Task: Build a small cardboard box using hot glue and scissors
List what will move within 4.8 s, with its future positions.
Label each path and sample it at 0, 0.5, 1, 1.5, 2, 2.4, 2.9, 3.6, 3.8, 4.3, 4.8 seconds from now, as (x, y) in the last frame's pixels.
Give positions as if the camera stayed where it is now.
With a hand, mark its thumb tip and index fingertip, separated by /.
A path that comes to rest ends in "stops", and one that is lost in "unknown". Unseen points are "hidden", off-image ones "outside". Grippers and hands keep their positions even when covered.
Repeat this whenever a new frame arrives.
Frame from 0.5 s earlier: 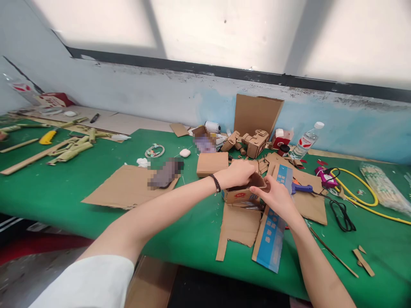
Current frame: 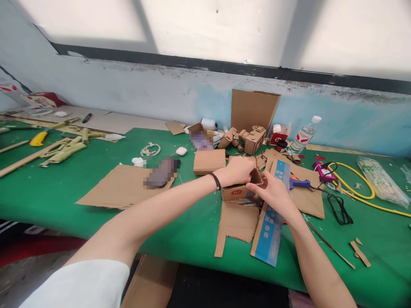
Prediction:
small open cardboard box with red logo: (243, 188) (243, 187) (243, 187) (243, 187) (245, 180) stops
left hand: (250, 176)/(250, 174) (251, 176)/(252, 175) (247, 175)/(249, 176) (245, 175)/(251, 171) (245, 194)/(240, 172) (244, 192)/(242, 174) (245, 192)/(243, 175) (245, 191)/(242, 176) (243, 190)/(240, 174) (243, 189)/(240, 177) (244, 189)/(239, 177)
right hand: (247, 183)/(261, 185) (247, 183)/(260, 185) (248, 183)/(259, 184) (248, 184)/(259, 184) (250, 180)/(261, 183) (249, 180)/(260, 179) (250, 179)/(257, 171) (251, 180)/(258, 175) (250, 179)/(258, 175) (249, 179)/(256, 164) (250, 180)/(256, 162)

